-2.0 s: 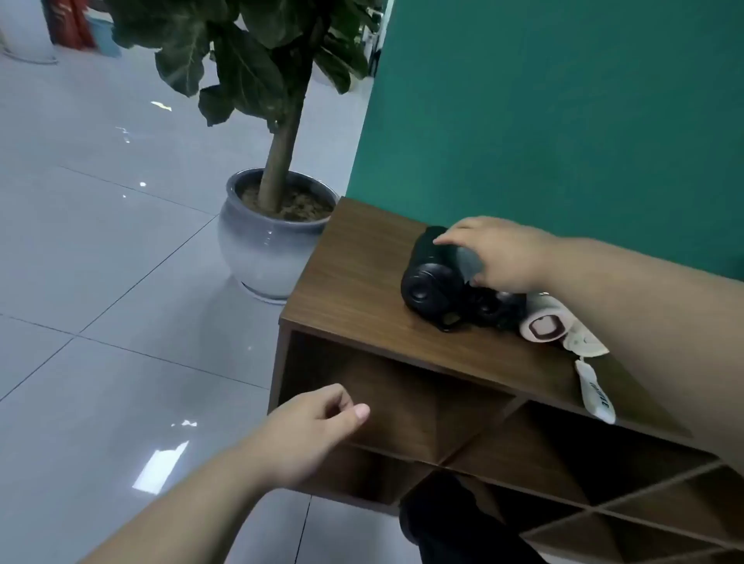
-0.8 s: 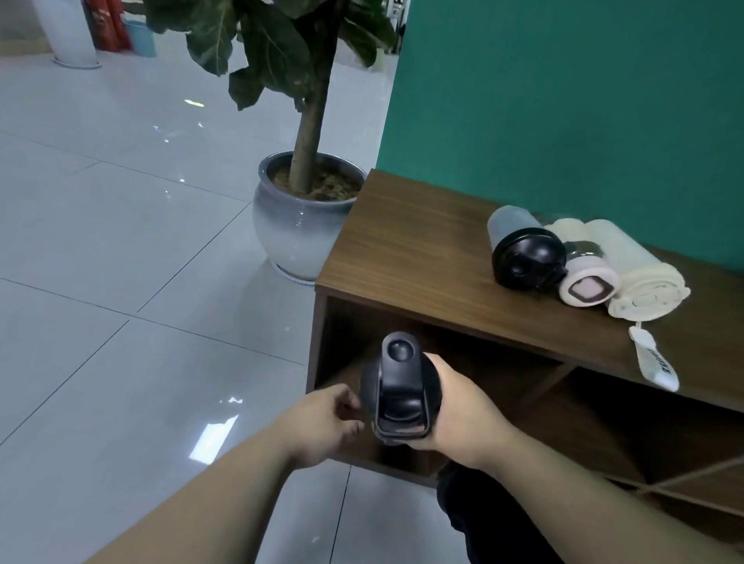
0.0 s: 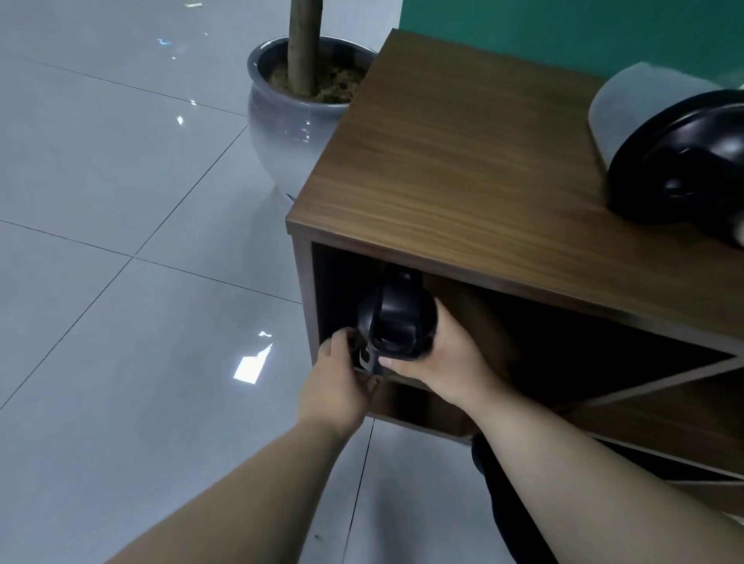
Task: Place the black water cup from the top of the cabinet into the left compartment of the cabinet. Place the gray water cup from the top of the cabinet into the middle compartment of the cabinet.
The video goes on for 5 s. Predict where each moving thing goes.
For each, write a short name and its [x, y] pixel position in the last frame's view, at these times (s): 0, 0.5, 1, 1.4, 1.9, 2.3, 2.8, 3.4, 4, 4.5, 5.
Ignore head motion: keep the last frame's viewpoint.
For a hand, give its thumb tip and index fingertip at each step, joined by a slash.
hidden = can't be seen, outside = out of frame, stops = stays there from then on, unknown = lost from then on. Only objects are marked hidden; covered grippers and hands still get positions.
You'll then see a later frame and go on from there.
gray translucent cup with black lid: [672, 142] [672, 142] [672, 142] [672, 142] [672, 142] [672, 142] [679, 117] [701, 172] [687, 401] [519, 385] [493, 355]
left hand: [378, 372]/[357, 336] [376, 367]/[353, 329] [374, 364]/[356, 327] [374, 373]/[355, 329] [384, 418]/[370, 390] [507, 474]/[498, 461] [518, 410]/[509, 413] [504, 401]/[499, 398] [621, 534]/[628, 392] [529, 463]/[511, 389] [490, 389]/[469, 356]
right hand: [383, 367]/[399, 308] [380, 370]/[398, 322] [380, 371]/[401, 323] [373, 382]/[409, 318] [489, 429]/[470, 372] outside [663, 82]/outside outside outside [514, 465]/[526, 377] [486, 405]/[497, 344]

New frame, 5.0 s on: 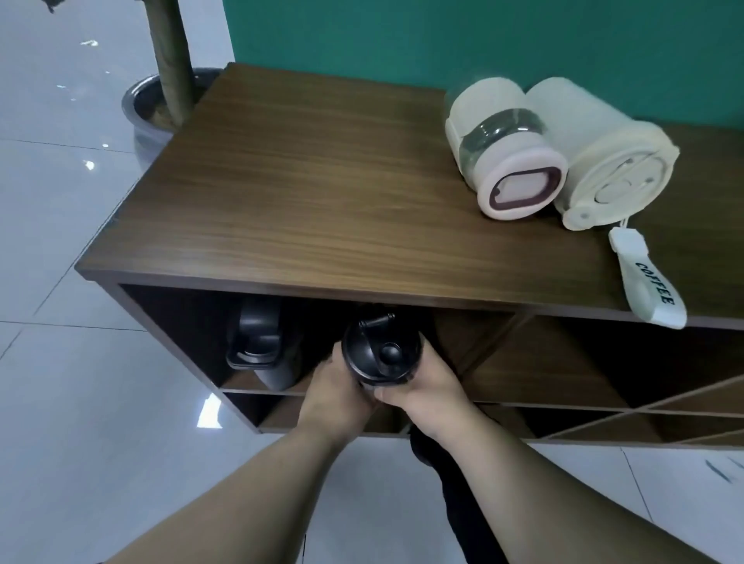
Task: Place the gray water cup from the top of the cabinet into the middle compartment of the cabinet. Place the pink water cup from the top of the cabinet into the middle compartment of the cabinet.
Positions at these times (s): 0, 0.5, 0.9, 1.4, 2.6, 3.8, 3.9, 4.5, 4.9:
gray translucent cup with black lid: [381, 350] [382, 349] [381, 348] [382, 348] [395, 357] stops
pink-lidded glass cup: [505, 149] [505, 149] [505, 149] [505, 149] [505, 149] [586, 424] [573, 412] [527, 356] [527, 353]
left hand: [382, 383]/[364, 356] [375, 387]/[352, 356] [369, 387]/[348, 348] [367, 389]/[350, 346] [425, 424]/[422, 403] [543, 527]/[525, 407] [564, 508]/[533, 398] [519, 401]/[487, 361] [518, 399]/[485, 358]
right hand: [366, 400]/[379, 340] [368, 391]/[378, 346] [368, 389]/[382, 346] [365, 394]/[387, 349] [504, 178]/[550, 203] [621, 450]/[665, 356] [596, 431]/[625, 340] [541, 365]/[545, 326] [534, 368]/[549, 326]

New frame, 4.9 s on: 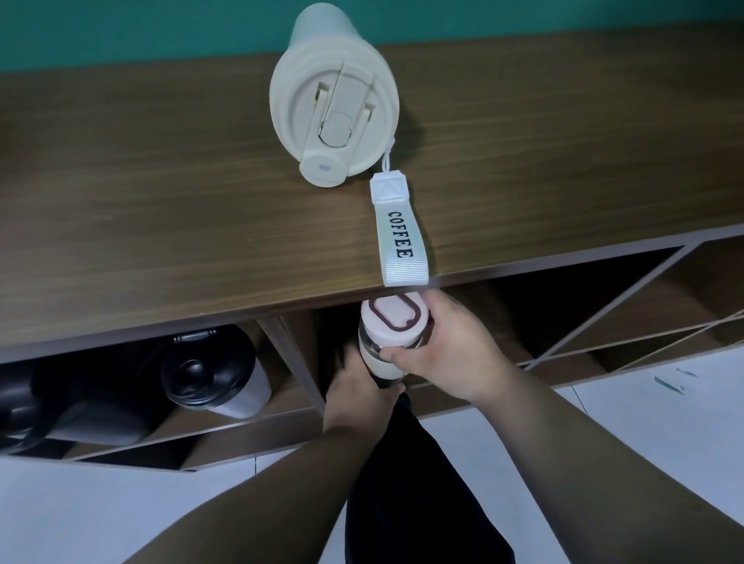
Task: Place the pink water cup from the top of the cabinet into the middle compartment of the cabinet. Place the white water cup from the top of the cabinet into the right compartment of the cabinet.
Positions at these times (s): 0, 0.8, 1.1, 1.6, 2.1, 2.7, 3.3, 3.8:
white coffee cup with strap: [332, 93] [332, 93] [332, 93] [332, 93] [312, 47] [616, 49] [599, 360] [496, 320]
left hand: [403, 382]/[366, 346] [393, 383]/[369, 332] [391, 415]/[354, 351] [263, 215]/[243, 276] [242, 216]/[196, 253] [320, 243]/[289, 169] [565, 424]/[525, 348] [502, 383]/[457, 337]
right hand: [381, 354]/[394, 302] [364, 364]/[408, 286] [385, 393]/[459, 301] [408, 245]/[428, 170] [210, 75]/[406, 17] [594, 99]/outside [646, 459]/[711, 291] [499, 354]/[534, 274]

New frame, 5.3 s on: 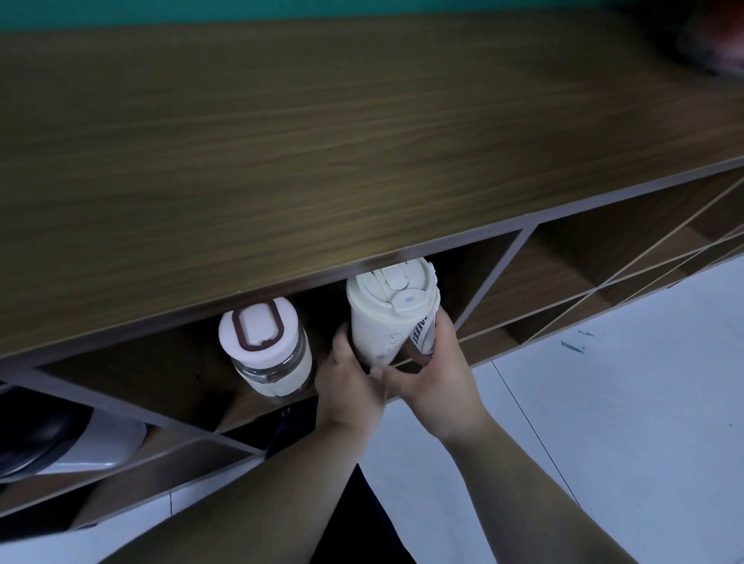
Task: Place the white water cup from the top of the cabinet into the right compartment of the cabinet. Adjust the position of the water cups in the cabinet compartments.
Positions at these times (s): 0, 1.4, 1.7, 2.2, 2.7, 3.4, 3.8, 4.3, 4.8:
gray translucent cup with black lid: [64, 436] [64, 436] [64, 436] [64, 436] [64, 436] [64, 436] [64, 436] [22, 428] [50, 422]
white coffee cup with strap: [392, 308] [397, 292] [397, 290] [411, 306] stops
left hand: [387, 366]/[344, 323] [392, 325]/[376, 264] [386, 317]/[364, 264] [287, 433]/[260, 410] [283, 376]/[244, 330] [284, 390]/[223, 330] outside/[99, 531] [27, 506]/outside [58, 477]/[31, 423]
right hand: [379, 376]/[406, 300] [407, 314]/[405, 254] [402, 308]/[415, 250] [270, 406]/[285, 320] [240, 356]/[249, 318] [213, 386]/[255, 301] outside outside/[56, 351] [7, 468]/[59, 361]

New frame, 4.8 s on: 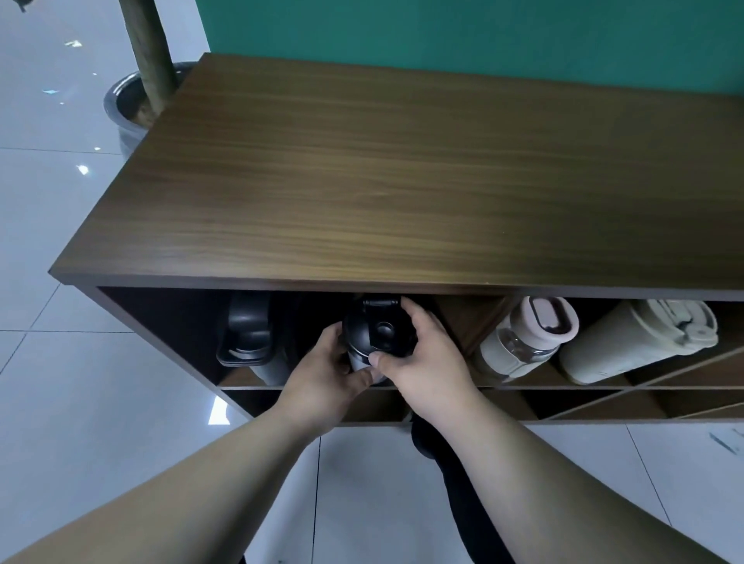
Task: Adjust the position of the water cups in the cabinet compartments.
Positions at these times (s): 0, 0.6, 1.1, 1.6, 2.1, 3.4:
gray translucent cup with black lid: [375, 336] [378, 335] [390, 327] stops
left hand: [377, 375]/[364, 332] [381, 373]/[364, 332] [310, 405]/[306, 405] [270, 373]/[247, 341] [268, 368]/[244, 350] [260, 396]/[255, 385]
right hand: [373, 356]/[398, 297] [366, 359]/[397, 300] [294, 383]/[293, 310] [285, 358]/[292, 291] [297, 351]/[286, 288] [302, 374]/[300, 314]

